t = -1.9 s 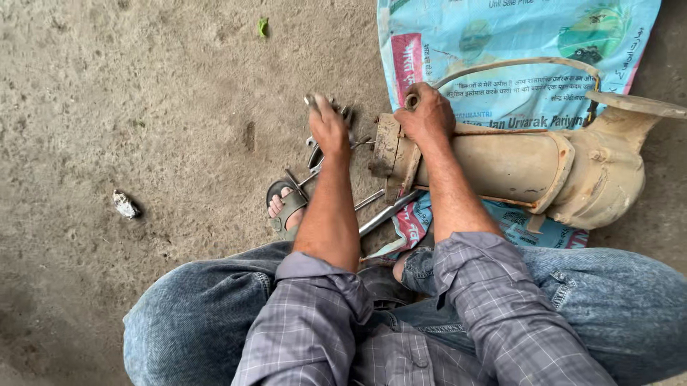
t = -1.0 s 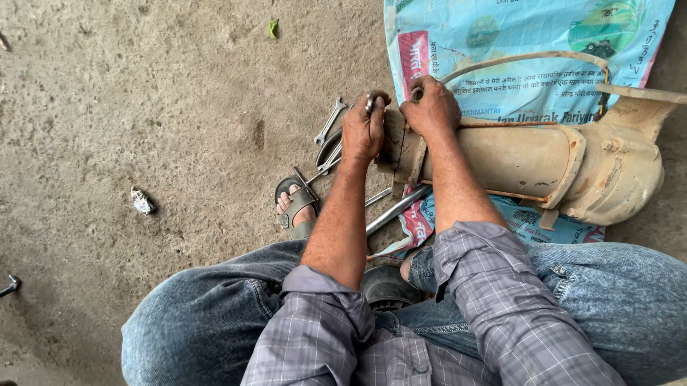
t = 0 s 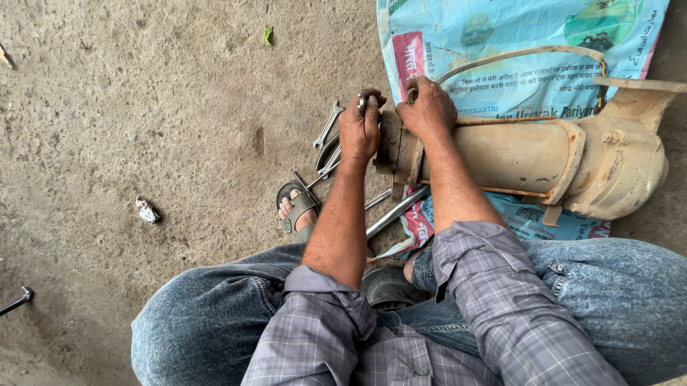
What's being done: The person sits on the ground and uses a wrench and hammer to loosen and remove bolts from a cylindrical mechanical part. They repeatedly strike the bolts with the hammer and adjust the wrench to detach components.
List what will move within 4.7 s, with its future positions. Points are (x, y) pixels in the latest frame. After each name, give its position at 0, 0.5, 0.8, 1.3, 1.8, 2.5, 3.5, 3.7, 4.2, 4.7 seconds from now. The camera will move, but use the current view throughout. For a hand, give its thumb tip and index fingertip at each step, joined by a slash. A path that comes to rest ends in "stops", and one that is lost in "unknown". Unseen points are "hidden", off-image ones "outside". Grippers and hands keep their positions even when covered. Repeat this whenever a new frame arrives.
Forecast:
beige cylindrical pump motor: (526, 159) (521, 165) (526, 159) (520, 164) (520, 160) (507, 161) (526, 154) (526, 145) (524, 145) (523, 162)
large silver open-end wrench: (362, 104) (360, 71) (346, 106) (368, 108) (367, 108) (361, 100) (315, 116) (318, 130) (345, 139) (342, 107)
rusty bolt: hidden hidden hidden hidden hidden hidden (334, 106) (316, 110) (294, 76) (294, 76)
left hand: (372, 96)/(377, 91) (378, 68)/(366, 85) (363, 95)/(360, 113) (374, 111)/(373, 122) (376, 105)/(372, 131) (369, 109)/(376, 114) (323, 104)/(325, 110) (327, 117)/(332, 125) (334, 128)/(343, 133) (341, 119)/(335, 109)
right hand: (401, 106)/(411, 87) (404, 117)/(413, 98) (405, 111)/(414, 93) (398, 115)/(411, 92) (397, 110)/(410, 91) (393, 113)/(403, 96) (399, 104)/(409, 87) (417, 81)/(426, 64) (411, 90)/(418, 76) (441, 77)/(443, 66)

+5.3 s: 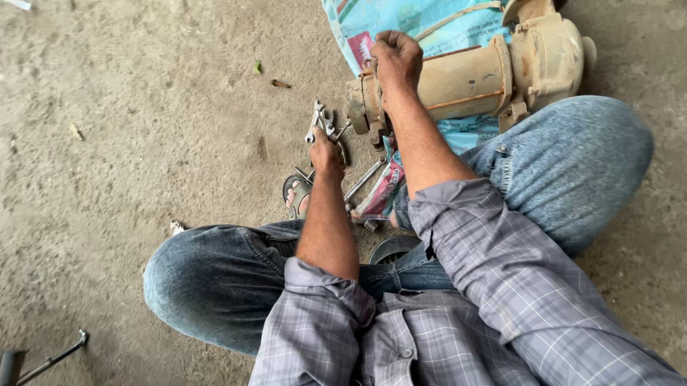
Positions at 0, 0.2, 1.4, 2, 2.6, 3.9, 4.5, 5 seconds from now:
beige cylindrical pump motor: (470, 81) (473, 81) (462, 76) (461, 74) (455, 77) (448, 64) stops
large silver open-end wrench: (315, 121) (315, 123) (363, 140) (349, 144) (367, 143) (366, 134) (369, 128) (365, 122)
left hand: (312, 124)/(334, 139) (313, 134)/(332, 149) (356, 139)/(369, 160) (354, 148)/(352, 146) (366, 148)/(364, 144) (361, 134)/(366, 140) (364, 125)/(369, 131) (369, 127)/(367, 123)
right hand: (374, 49)/(375, 40) (357, 54)/(356, 47) (362, 78)/(365, 58) (359, 69)/(366, 56) (363, 71)/(373, 63) (379, 130)/(377, 78) stops

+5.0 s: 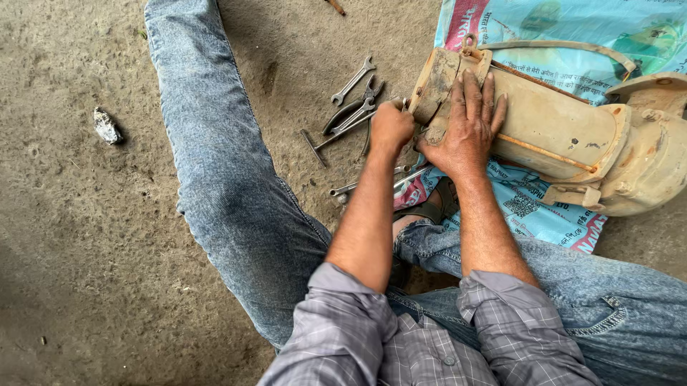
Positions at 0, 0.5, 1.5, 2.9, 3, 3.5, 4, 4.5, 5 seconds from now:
large silver open-end wrench: (404, 105) (411, 72) (382, 66) (402, 109) (404, 107) (406, 108) (403, 108) (405, 107) (391, 116)
left hand: (406, 115)/(404, 106) (408, 79)/(406, 75) (400, 86)/(380, 77) (405, 109)/(402, 98) (405, 109)/(403, 97) (404, 115)/(405, 104) (398, 124)/(400, 99) (403, 116)/(402, 108) (400, 108)/(392, 95)

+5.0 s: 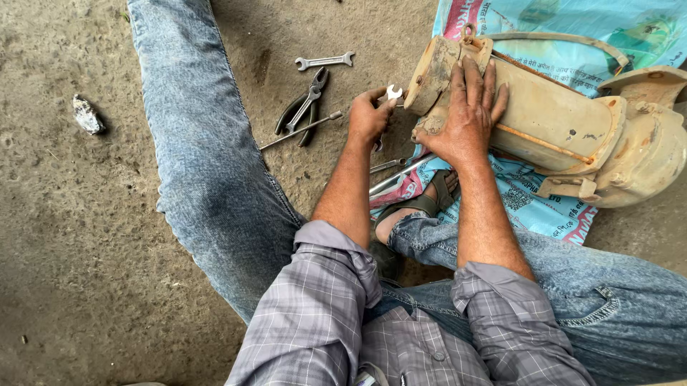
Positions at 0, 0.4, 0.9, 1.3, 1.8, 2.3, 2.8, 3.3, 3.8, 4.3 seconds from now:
large silver open-end wrench: (386, 107) (393, 103) (398, 106) (397, 111) (397, 108) (398, 106) (400, 94) (372, 110) (346, 124) (343, 136)
dark-handled pliers: (307, 103) (307, 103) (307, 103) (307, 103) (307, 103) (307, 103) (307, 103) (307, 103) (307, 103) (317, 87)
small silver open-end wrench: (303, 109) (303, 109) (303, 109) (303, 109) (303, 109) (303, 109) (303, 109) (303, 109) (303, 109) (284, 128)
left hand: (395, 100)/(387, 86) (394, 106)/(393, 92) (395, 119)/(397, 93) (398, 120)/(399, 92) (394, 116)/(398, 86) (394, 115)/(397, 87) (399, 99)/(397, 103) (397, 94)/(396, 101) (378, 118)/(374, 115) (317, 102)/(303, 82)

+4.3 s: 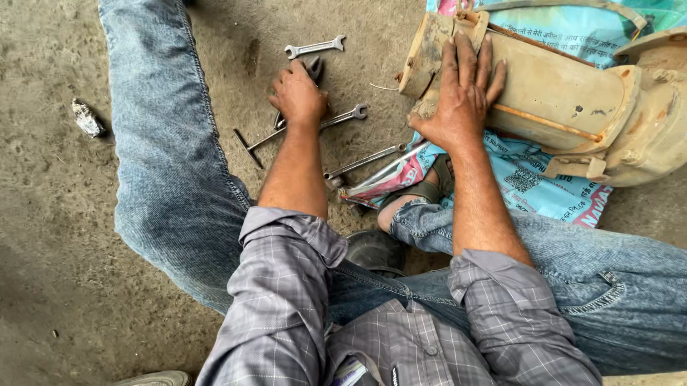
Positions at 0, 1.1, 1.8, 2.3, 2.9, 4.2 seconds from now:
dark-handled pliers: (311, 75) (334, 47) (350, 29) (385, 93) (389, 97) (384, 103)
small silver open-end wrench: (280, 120) hidden hidden (304, 104) stops
left hand: (313, 90)/(297, 71) (347, 59)/(335, 71) (365, 69)/(368, 55) (382, 114)/(376, 117) (386, 121)/(384, 123) (391, 130)/(391, 139)
right hand: (413, 117)/(451, 41) (403, 118)/(441, 45) (407, 117)/(445, 40) (413, 121)/(451, 41) (413, 120)/(452, 41) (406, 123)/(442, 57)

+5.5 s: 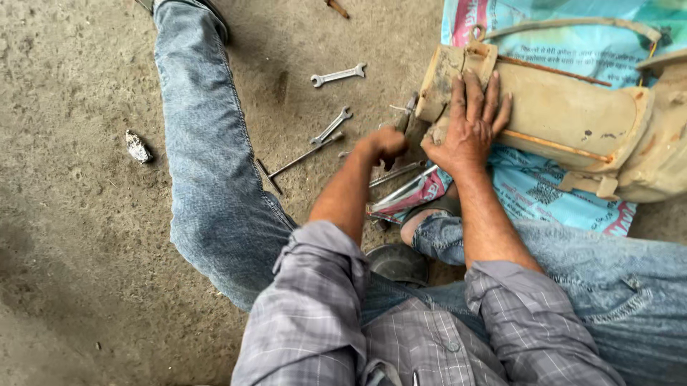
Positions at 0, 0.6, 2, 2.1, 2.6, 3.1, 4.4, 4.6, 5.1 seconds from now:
dark-handled pliers: (405, 120) (404, 115) (360, 109) stops
rusty bolt: hidden hidden (415, 99) (415, 99) (415, 101) hidden (410, 100) (382, 49) (375, 33)
left hand: (405, 145)/(400, 155) (398, 140)/(396, 142) (415, 77)/(402, 99) (421, 80)/(404, 101) (420, 82)/(407, 93) (418, 83)/(404, 102) (395, 75)/(392, 94) (371, 37)/(366, 51) (365, 121)/(347, 105)
right hand: (430, 135)/(460, 78) (431, 137)/(460, 78) (429, 139)/(458, 79) (428, 140)/(457, 79) (428, 140)/(460, 76) (431, 138)/(459, 79) (431, 138)/(460, 81) (431, 138)/(459, 79) (400, 126)/(411, 99)

